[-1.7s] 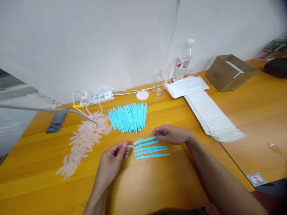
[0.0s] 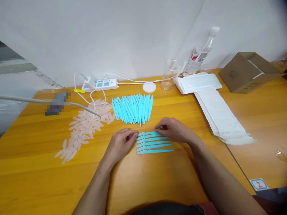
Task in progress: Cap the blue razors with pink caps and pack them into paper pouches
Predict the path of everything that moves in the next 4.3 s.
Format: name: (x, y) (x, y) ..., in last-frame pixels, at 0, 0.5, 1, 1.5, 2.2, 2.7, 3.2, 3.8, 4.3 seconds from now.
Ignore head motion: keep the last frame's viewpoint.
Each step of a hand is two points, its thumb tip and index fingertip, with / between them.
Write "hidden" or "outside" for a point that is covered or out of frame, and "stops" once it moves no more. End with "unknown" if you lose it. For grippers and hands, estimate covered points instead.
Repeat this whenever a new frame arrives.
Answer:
blue razor: hidden (151, 106) (163, 107) (160, 119) (159, 120) (157, 121) (150, 127) (150, 128) (158, 160)
translucent pink cap: hidden hidden hidden hidden hidden (128, 131) (132, 127) (138, 129) hidden
left hand: (136, 134)/(138, 135) (108, 123)/(108, 122) (104, 124)/(104, 121) (111, 126)/(111, 124) (118, 130)/(118, 127) (126, 128)/(123, 129) (129, 125)/(126, 128) (133, 127)/(131, 130) (146, 165)/(150, 164)
right hand: (159, 129)/(158, 132) (150, 111)/(153, 114) (161, 110)/(164, 109) (162, 120)/(161, 122) (161, 121)/(160, 123) (160, 121)/(159, 123) (154, 129)/(150, 128) (152, 130)/(148, 129) (160, 133)/(162, 136)

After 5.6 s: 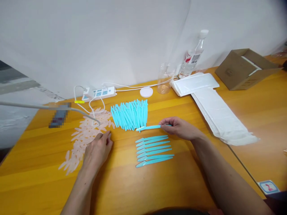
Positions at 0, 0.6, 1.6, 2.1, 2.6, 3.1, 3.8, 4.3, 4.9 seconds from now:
blue razor: (152, 127) (146, 133) (146, 135) (156, 168) stops
blue razor: hidden hidden hidden hidden hidden (145, 110) (158, 119) (150, 136) (156, 173)
translucent pink cap: hidden (128, 138) (132, 140) (141, 172) stops
translucent pink cap: hidden hidden hidden hidden hidden (108, 125) (117, 133) (134, 140) (143, 174)
left hand: (109, 139)/(111, 136) (127, 139)/(123, 139) (129, 143)/(126, 144) (138, 173)/(137, 178) (120, 151)/(117, 155) (108, 128)/(108, 128) (115, 136)/(116, 136) (131, 142)/(133, 141) (138, 179)/(143, 175)
right hand: (160, 127)/(161, 130) (155, 131)/(156, 136) (155, 134)/(155, 138) (157, 130)/(160, 135) (149, 121)/(152, 124) (143, 116)/(146, 120) (157, 121)/(153, 120) (154, 138)/(149, 137) (160, 175)/(155, 174)

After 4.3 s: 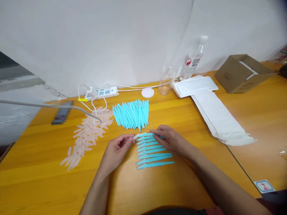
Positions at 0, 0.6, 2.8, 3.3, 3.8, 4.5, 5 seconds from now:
blue razor: (151, 134) (156, 170) (158, 171) stops
translucent pink cap: (136, 137) (143, 171) (144, 174) stops
white paper pouch: (219, 117) (219, 117) hidden hidden (182, 102) (173, 141) (165, 130)
left hand: (133, 139)/(134, 138) (139, 175)/(144, 171) (122, 158)/(123, 149) (123, 158)/(123, 150) (173, 129)/(167, 104) (164, 131)/(165, 119) (152, 131)/(154, 126)
right hand: (155, 136)/(151, 136) (161, 171)/(155, 170) unknown

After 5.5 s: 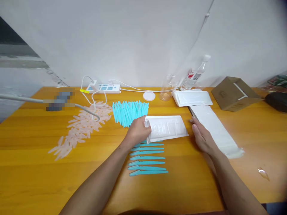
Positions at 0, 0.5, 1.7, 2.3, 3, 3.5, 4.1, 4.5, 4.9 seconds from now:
blue razor: (148, 143) (148, 143) hidden (150, 141) (151, 128) hidden hidden hidden hidden
blue razor: (148, 145) (148, 145) (148, 145) (148, 145) (148, 145) (148, 144) (154, 130) hidden hidden
blue razor: (147, 149) (147, 149) (147, 149) (147, 149) (147, 149) (147, 149) (147, 149) (149, 147) (138, 137)
white paper pouch: (166, 128) (182, 133) stops
left hand: (151, 127)/(153, 123) (164, 128)/(158, 124) (160, 131)/(160, 128) (155, 140)/(157, 140) (152, 129)/(146, 126) (151, 144)/(154, 143) (157, 132)/(152, 129) (151, 148)/(153, 146) (141, 145)/(143, 136)
right hand: (192, 126)/(191, 117) (166, 138)/(166, 117) (165, 141)/(166, 120) (165, 137)/(167, 118) (164, 139)/(166, 118) stops

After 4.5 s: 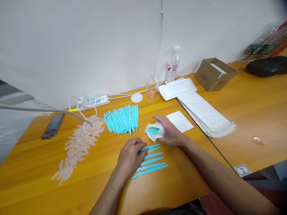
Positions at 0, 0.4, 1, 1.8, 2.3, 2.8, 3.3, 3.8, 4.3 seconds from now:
blue razor: (146, 148) (132, 141) (149, 134) hidden hidden hidden hidden hidden hidden
blue razor: (147, 151) (147, 151) (147, 151) (149, 134) hidden hidden hidden hidden hidden
blue razor: (147, 156) (147, 156) (147, 156) (147, 156) (147, 156) (145, 157) (135, 134) (138, 132) hidden
left hand: (145, 148)/(147, 146) (133, 148)/(133, 140) (145, 145)/(146, 139) (149, 136)/(147, 131) (144, 153)/(144, 150) (142, 160)/(145, 160) (136, 136)/(116, 126) (133, 137)/(127, 133) (145, 153)/(147, 150)
right hand: (157, 136)/(152, 118) (158, 136)/(153, 118) (157, 138)/(151, 119) (157, 138)/(151, 120) (158, 138)/(150, 120) (157, 139)/(150, 121) (157, 139)/(150, 121) (158, 139)/(150, 121) (157, 143)/(147, 126)

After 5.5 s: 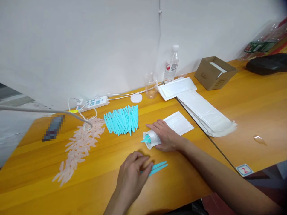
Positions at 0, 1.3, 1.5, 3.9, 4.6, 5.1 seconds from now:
blue razor: (152, 172) (153, 170) (129, 161) hidden hidden hidden
white paper pouch: (171, 128) (170, 128) (167, 129) hidden (171, 89) (171, 88)
left hand: (151, 160)/(152, 155) (150, 173)/(154, 173) (132, 160)/(130, 151) (133, 165)/(124, 142) (111, 160)/(112, 150) (124, 141)/(127, 141)

